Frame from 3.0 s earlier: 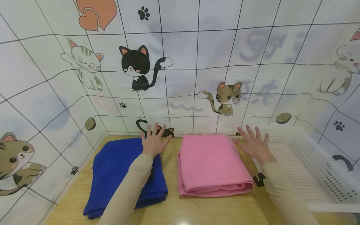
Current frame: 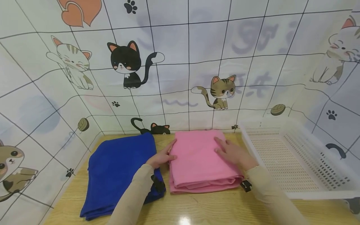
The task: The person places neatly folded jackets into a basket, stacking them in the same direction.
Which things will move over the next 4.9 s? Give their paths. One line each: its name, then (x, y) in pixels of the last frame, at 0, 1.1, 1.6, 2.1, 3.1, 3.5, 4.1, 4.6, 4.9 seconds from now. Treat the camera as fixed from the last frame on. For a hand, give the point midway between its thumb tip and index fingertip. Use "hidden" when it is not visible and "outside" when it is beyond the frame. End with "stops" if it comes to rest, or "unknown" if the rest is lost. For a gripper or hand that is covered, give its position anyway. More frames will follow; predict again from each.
pink folded jacket: (202, 161) (202, 160) (201, 162) (201, 162) (198, 160) (201, 161) (209, 160) (215, 157) (221, 153)
left hand: (179, 148) (179, 148) (179, 148) (179, 148) (176, 144) (179, 144) (186, 143) (191, 141) (196, 138)
right hand: (218, 142) (222, 144) (223, 148) (223, 147) (222, 145) (226, 146) (234, 146) (242, 144) (249, 140)

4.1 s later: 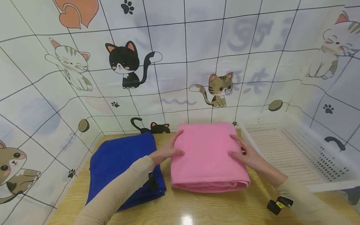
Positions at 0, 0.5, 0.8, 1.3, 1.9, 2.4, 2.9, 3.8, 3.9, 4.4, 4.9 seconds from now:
pink folded jacket: (209, 156) (214, 153) (220, 148) (233, 143) (249, 138) (263, 135) (274, 137) (289, 140) (290, 141) (291, 147) (292, 149)
left hand: (186, 141) (191, 139) (195, 136) (206, 130) (220, 127) (234, 126) (247, 130) (264, 132) (264, 133) (266, 140) (269, 141)
right hand: (233, 143) (240, 140) (247, 136) (262, 130) (279, 125) (295, 123) (307, 122) (315, 122) (315, 124) (312, 130) (312, 133)

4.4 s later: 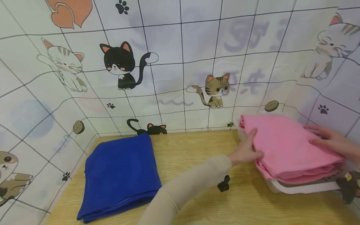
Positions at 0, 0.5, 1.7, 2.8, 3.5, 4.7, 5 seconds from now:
pink folded jacket: (287, 148) (289, 149) (275, 154) (267, 154) stops
left hand: (263, 140) (266, 141) (255, 149) (222, 157) (198, 160) (175, 154) (172, 152)
right hand: (307, 131) (308, 133) (289, 151) (275, 146) (258, 144) (226, 148) (219, 147)

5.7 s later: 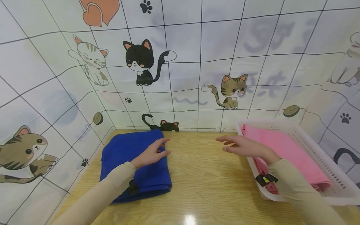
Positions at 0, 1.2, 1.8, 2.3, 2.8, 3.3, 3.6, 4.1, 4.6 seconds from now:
blue folded jacket: (136, 165) (136, 165) (136, 165) (136, 165) (136, 165) (145, 166) (148, 166) (161, 165) (164, 166)
left hand: (172, 145) (136, 146) (120, 149) (112, 153) (114, 157) (115, 163) (121, 162) (135, 160) (139, 160)
right hand: (222, 144) (205, 144) (203, 146) (204, 149) (205, 151) (204, 153) (203, 155) (198, 157) (190, 151)

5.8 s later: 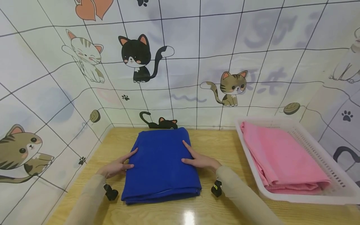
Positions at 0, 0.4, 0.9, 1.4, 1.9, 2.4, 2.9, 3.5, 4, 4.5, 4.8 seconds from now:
blue folded jacket: (163, 164) (163, 164) (164, 165) (166, 165) (172, 163) (175, 156) (180, 153) (188, 154) (198, 156) (205, 155) (212, 151)
left hand: (138, 158) (138, 158) (139, 155) (144, 153) (150, 150) (152, 142) (156, 139) (162, 141) (170, 143) (177, 143) (182, 139)

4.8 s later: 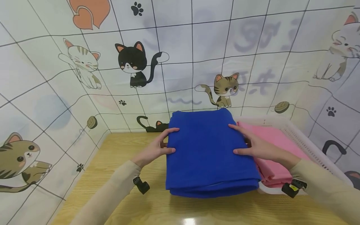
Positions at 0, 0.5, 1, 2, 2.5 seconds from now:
blue folded jacket: (209, 151) (225, 145) (244, 142) (279, 139) (295, 138)
left hand: (180, 140) (193, 135) (209, 130) (243, 127) (260, 130)
right hand: (233, 137) (250, 132) (270, 127) (306, 122) (322, 123)

